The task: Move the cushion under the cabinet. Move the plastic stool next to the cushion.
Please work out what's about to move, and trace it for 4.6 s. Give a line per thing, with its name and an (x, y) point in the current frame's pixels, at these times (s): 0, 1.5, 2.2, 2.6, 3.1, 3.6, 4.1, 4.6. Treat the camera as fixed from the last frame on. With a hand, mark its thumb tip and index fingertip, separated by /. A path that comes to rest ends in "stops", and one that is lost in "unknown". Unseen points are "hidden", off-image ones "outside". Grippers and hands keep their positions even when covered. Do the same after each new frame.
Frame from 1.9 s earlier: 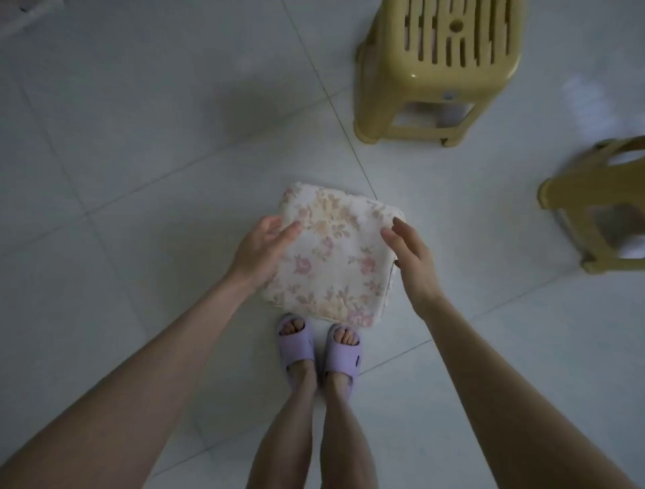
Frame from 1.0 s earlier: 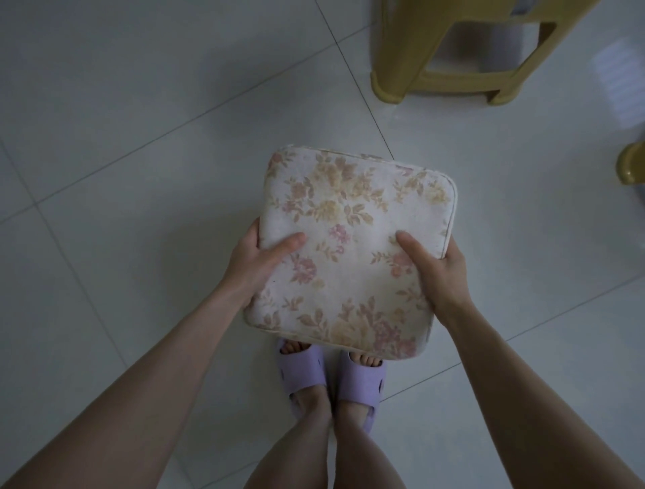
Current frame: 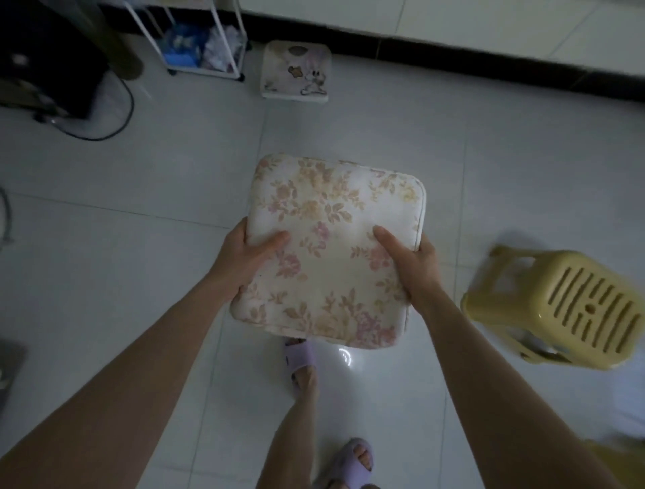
floral cushion stool: (331, 251) (287, 125) (292, 131) (279, 132) stops
left hand: (288, 229)/(274, 215) (252, 85)/(247, 85) (259, 91)/(252, 87) (260, 56)/(243, 54) (357, 61)/(344, 49) (515, 235)/(494, 201) (634, 310)/(603, 272) outside
right hand: (377, 229)/(390, 225) (297, 82)/(309, 90) (301, 86)/(317, 94) (304, 69)/(333, 82) (409, 72)/(433, 100) (586, 271)/(582, 292) outside outside

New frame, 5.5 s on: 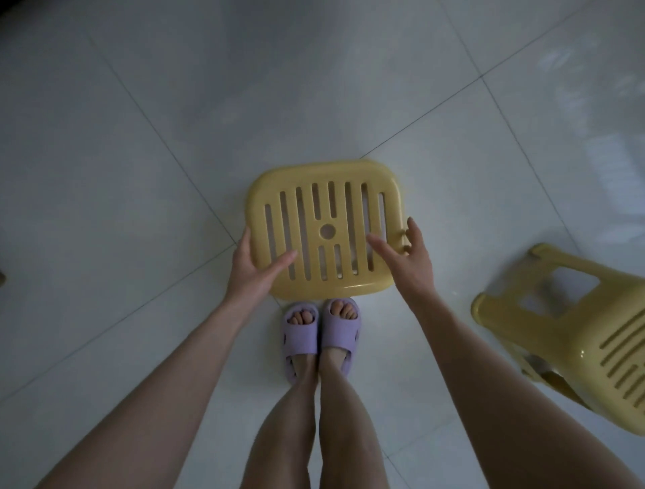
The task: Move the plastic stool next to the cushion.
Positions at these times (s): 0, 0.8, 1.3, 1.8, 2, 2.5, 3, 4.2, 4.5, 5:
yellow plastic stool: (326, 230) (338, 238) (498, 271) outside outside outside outside (584, 337) (583, 336) outside
left hand: (301, 248)/(254, 224) (292, 248)/(259, 221) (586, 346)/(477, 205) unknown
right hand: (370, 235)/(406, 215) (394, 237)/(420, 221) outside unknown

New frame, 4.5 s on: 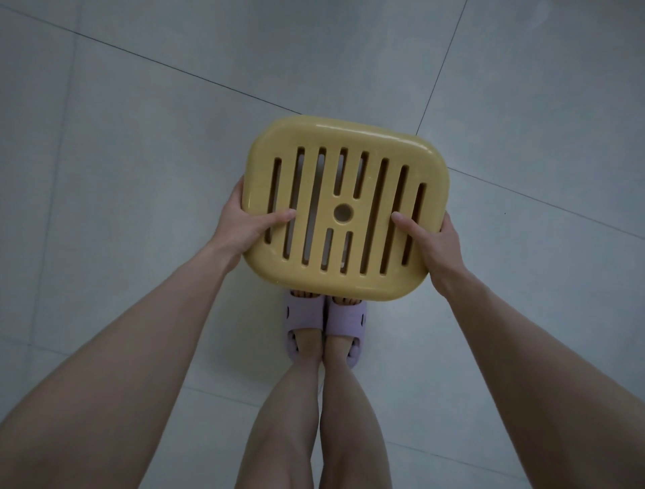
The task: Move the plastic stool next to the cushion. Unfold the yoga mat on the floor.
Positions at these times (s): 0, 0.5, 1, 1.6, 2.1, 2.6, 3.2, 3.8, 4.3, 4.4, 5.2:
yellow plastic stool: (344, 211) (276, 202) outside outside outside outside outside outside outside outside outside
left hand: (293, 212)/(260, 176) (168, 232)/(123, 193) outside outside outside outside outside outside outside outside unknown
right hand: (393, 217)/(418, 202) (347, 185)/(390, 150) outside outside outside outside outside outside outside outside unknown

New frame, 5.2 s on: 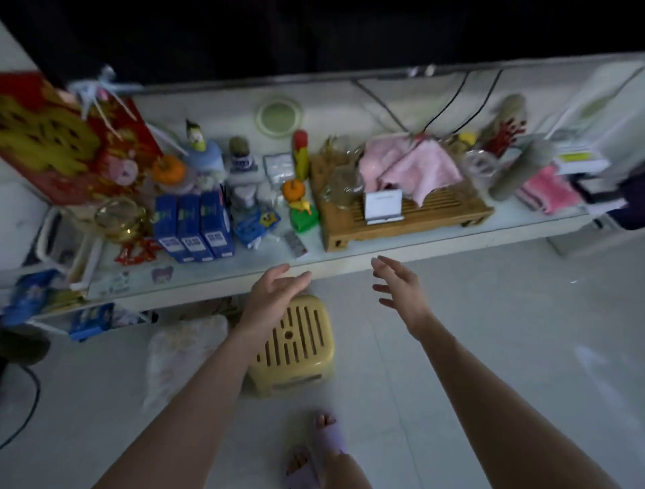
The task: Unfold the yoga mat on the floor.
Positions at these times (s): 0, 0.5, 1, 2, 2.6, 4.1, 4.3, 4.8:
purple yoga mat: (631, 202) (631, 202) (631, 202) (631, 202) (631, 202) (631, 202) (639, 205) (625, 221)
left hand: (309, 270)/(295, 262) outside unknown
right hand: (373, 260)/(374, 257) outside unknown

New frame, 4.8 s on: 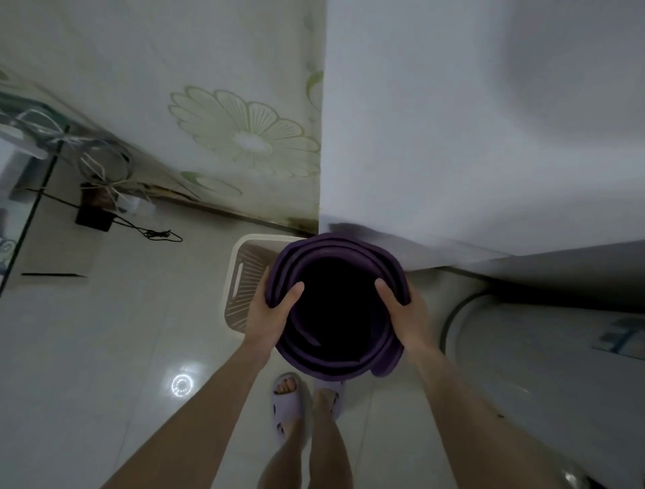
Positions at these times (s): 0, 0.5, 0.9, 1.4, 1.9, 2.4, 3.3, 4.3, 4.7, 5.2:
purple yoga mat: (337, 307) (336, 304) (327, 305) (307, 332) outside outside outside outside outside outside
left hand: (303, 283)/(281, 267) (281, 290)/(281, 283) (228, 315)/(237, 301) outside/(20, 476) unknown
right hand: (376, 277)/(385, 269) (376, 288)/(375, 290) (381, 325)/(380, 345) outside unknown

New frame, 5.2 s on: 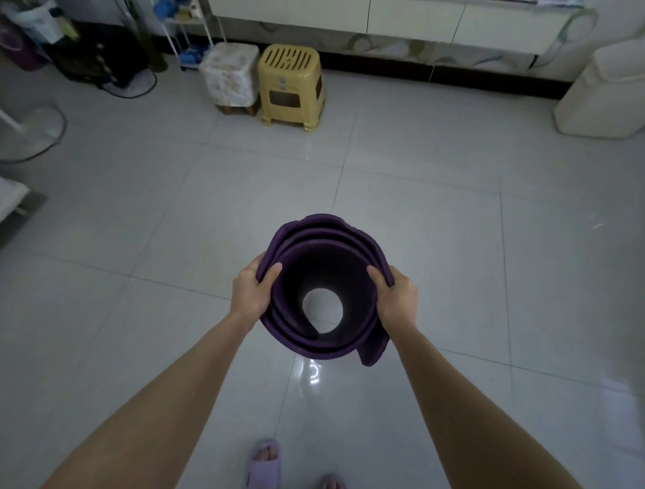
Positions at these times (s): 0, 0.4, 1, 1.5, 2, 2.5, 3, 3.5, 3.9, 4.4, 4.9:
purple yoga mat: (324, 287) (303, 293) (296, 311) (298, 350) (300, 384) (281, 382) (119, 298) hidden outside (202, 273) (296, 341)
left hand: (279, 261)/(275, 253) (271, 267)/(271, 261) (257, 268)/(272, 274) (265, 287)/(273, 306) (289, 341)/(281, 360) (269, 364)/(259, 361) (66, 246)/(50, 253) unknown
right hand: (373, 264)/(368, 272) (343, 280)/(340, 288) (325, 265)/(342, 284) (320, 285)/(352, 316) (312, 342)/(335, 369) (302, 361)/(317, 378) (130, 251)/(151, 273) unknown

